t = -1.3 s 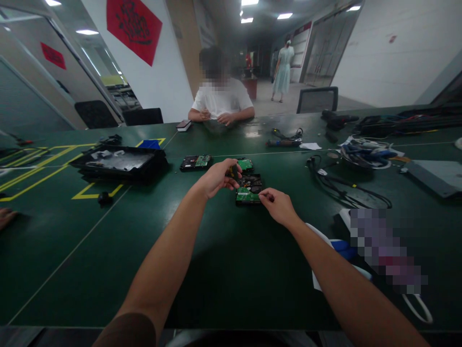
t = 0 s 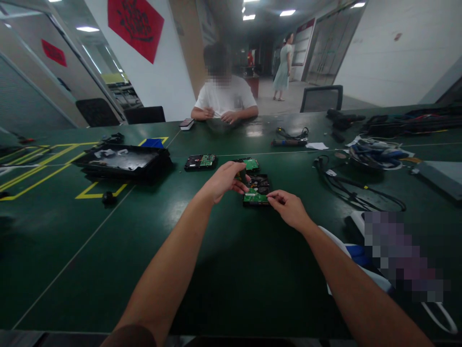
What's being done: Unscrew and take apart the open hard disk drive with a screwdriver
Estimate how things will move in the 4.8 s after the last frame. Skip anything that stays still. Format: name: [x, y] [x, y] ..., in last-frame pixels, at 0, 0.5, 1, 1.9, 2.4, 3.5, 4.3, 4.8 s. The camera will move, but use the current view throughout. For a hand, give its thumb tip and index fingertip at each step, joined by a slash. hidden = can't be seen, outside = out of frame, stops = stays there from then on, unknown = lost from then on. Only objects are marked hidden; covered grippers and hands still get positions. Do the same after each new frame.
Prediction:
right hand: [268, 198]/[267, 196] [267, 197]/[266, 197] [274, 203]/[269, 193] [308, 209]/[320, 194] [271, 210]/[270, 191] [269, 205]/[265, 197] [271, 205]/[266, 197] [276, 203]/[270, 195]

